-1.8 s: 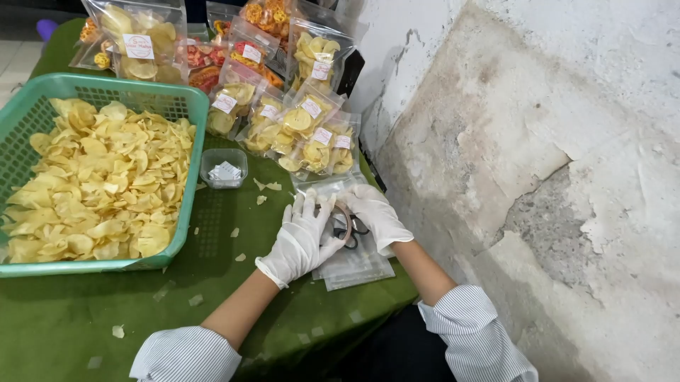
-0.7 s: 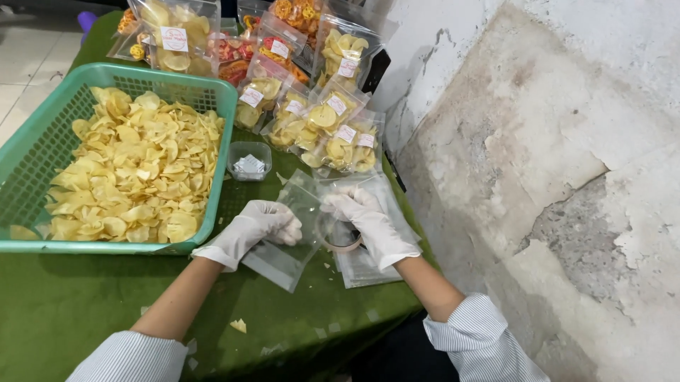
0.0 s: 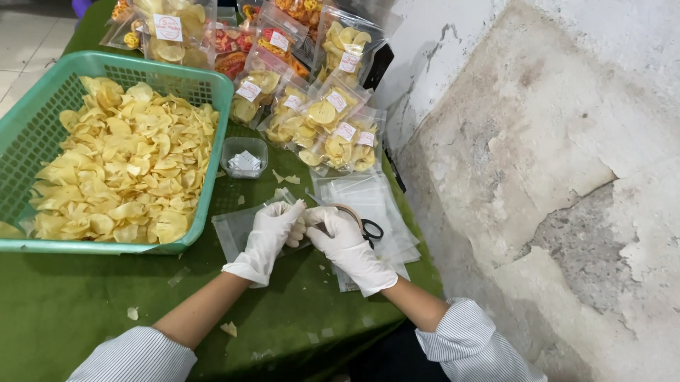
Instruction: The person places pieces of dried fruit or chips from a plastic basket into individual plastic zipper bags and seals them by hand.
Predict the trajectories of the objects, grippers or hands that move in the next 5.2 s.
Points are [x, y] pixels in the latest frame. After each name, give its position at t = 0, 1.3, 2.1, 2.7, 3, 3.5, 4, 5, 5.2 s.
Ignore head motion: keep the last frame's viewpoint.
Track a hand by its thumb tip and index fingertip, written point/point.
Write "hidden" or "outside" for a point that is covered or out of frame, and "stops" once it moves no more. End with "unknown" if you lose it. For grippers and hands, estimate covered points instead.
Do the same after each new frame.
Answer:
clear plastic zipper bag: [260, 225] [259, 229] [254, 238] [252, 241] [249, 239] [271, 222] [295, 213] [326, 218] [330, 218]
left hand: [307, 204]/[301, 221] [302, 219]/[303, 233] [298, 231]/[302, 241] [298, 232]/[298, 239] [299, 227]/[297, 240] [314, 234]/[318, 239] [340, 246]/[332, 254] [300, 237]/[292, 191] [301, 247]/[288, 186]
right hand: [297, 229]/[296, 222] [308, 230]/[306, 220] [304, 242]/[317, 243] [311, 233]/[316, 239] [306, 236]/[318, 242] [301, 241]/[298, 237] [322, 213]/[313, 206] [325, 222]/[326, 217] [331, 223]/[330, 215]

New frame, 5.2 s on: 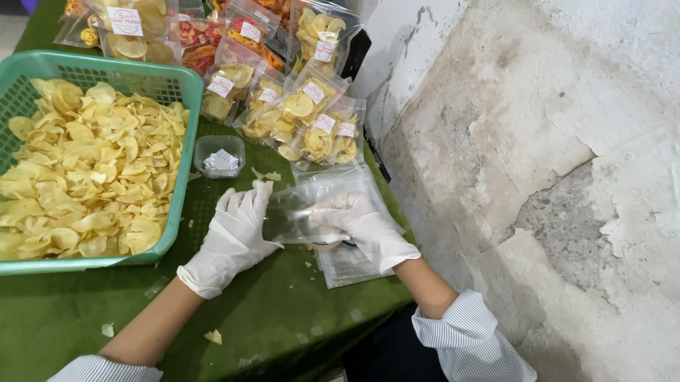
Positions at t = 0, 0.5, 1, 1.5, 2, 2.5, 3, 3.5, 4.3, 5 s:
clear plastic zipper bag: [310, 214] [329, 216] [273, 206] [282, 213] [290, 213] [286, 217] stops
yellow chip: hidden hidden hidden hidden hidden hidden hidden hidden [267, 138] [280, 254]
left hand: [284, 246]/[265, 184] [307, 242]/[290, 180] [287, 206]/[260, 202] [309, 255]/[239, 203] [318, 288]/[308, 238] [134, 138]/[140, 143] [136, 181]/[135, 156] [120, 149]/[116, 150] [251, 128]/[252, 140] [251, 137]/[256, 142]
right hand: [311, 220]/[310, 212] [309, 213]/[310, 209] [307, 171]/[255, 156] [317, 172]/[249, 166] [324, 172]/[260, 173] [319, 165]/[259, 170] [313, 163]/[252, 173] [313, 162]/[253, 173] [311, 164]/[254, 172] [306, 163]/[253, 173]

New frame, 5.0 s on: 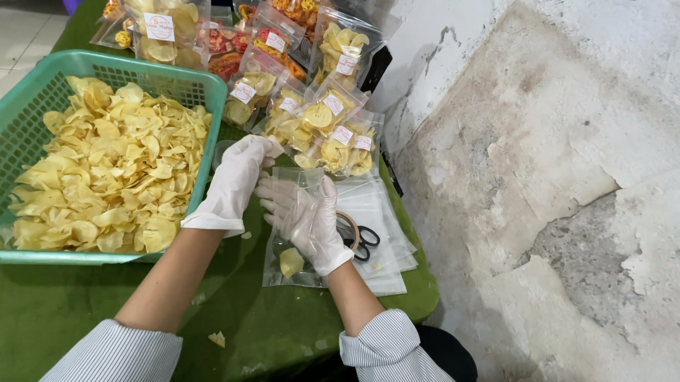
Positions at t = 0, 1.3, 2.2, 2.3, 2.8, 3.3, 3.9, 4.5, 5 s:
yellow chip: hidden hidden hidden [168, 161] [298, 161] [294, 256] stops
left hand: [273, 146]/[277, 150] [152, 189]/[146, 188] [156, 174]/[156, 171] [167, 160]/[161, 160] [288, 155]/[292, 151] [246, 146]/[252, 138] [173, 191]/[169, 190] [176, 159]/[180, 166] [283, 156]/[286, 152]

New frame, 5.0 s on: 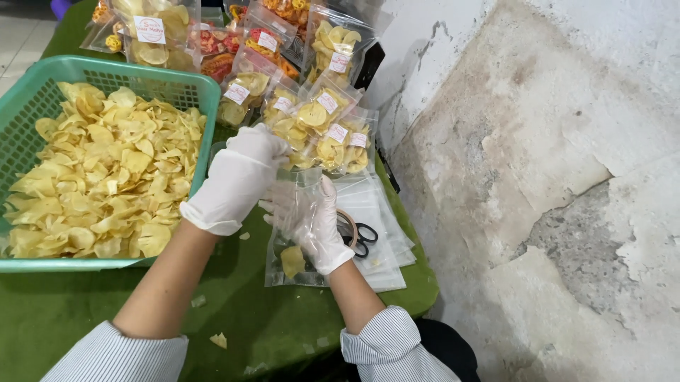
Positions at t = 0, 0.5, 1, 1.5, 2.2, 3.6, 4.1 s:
left hand: [277, 156]/[279, 151] [276, 158]/[288, 144] [175, 205]/[161, 183] [177, 209]/[181, 191] [176, 177]/[155, 196] [172, 221]/[177, 195] [168, 217]/[174, 205]

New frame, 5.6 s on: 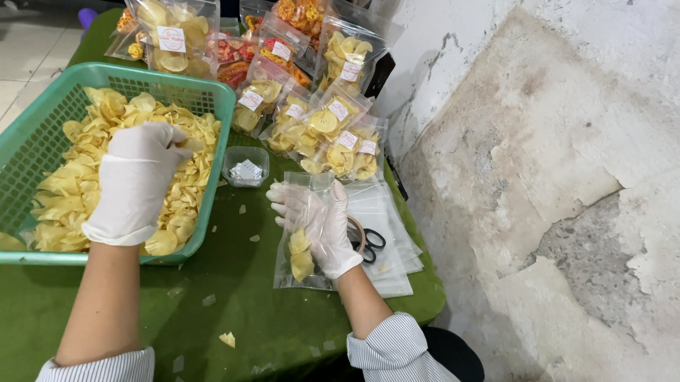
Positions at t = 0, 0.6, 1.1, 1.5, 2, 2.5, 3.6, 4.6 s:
clear plastic zipper bag: [306, 230] [305, 230] [305, 231] [304, 231] [304, 231] [305, 231] [312, 227] [330, 217]
yellow chip: [302, 266] [301, 266] [301, 265] [300, 266] [300, 266] [301, 266] [305, 261] [315, 258]
yellow chip: [191, 144] [309, 136] [325, 158] [315, 161] [319, 162] [312, 171] [316, 225] [324, 224]
left hand: [188, 152]/[189, 148] [315, 139]/[306, 124] [325, 163]/[320, 151] [309, 171]/[309, 159] [312, 165]/[313, 162] [323, 155]/[325, 161] [316, 149]/[320, 151] [299, 233]/[305, 237]
right hand: [339, 180]/[279, 186] [320, 180]/[280, 189] [329, 177]/[295, 184] [331, 178]/[283, 186] [330, 175]/[281, 183] [331, 174]/[280, 184] [345, 178]/[301, 178] [370, 176]/[315, 168]

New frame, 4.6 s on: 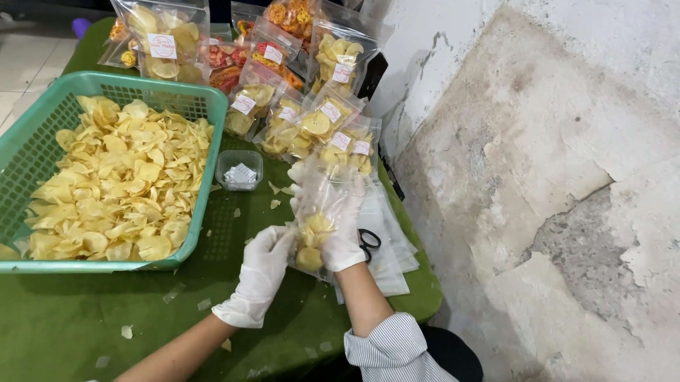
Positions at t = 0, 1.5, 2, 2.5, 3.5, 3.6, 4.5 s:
clear plastic zipper bag: [322, 218] [288, 169] [292, 171] [299, 169] [304, 169] [309, 161] [304, 172]
left hand: [292, 234]/[298, 238] [259, 196]/[262, 196] [264, 197]/[267, 194] [268, 192]/[272, 196] [281, 163]/[275, 141] [286, 164]/[285, 153] [295, 181]/[295, 177]
right hand: [359, 175]/[306, 168] [308, 179]/[309, 177] [294, 177]/[294, 178] [294, 182]/[293, 176] [295, 186]/[299, 175] [303, 178]/[306, 168] [296, 194]/[300, 187]

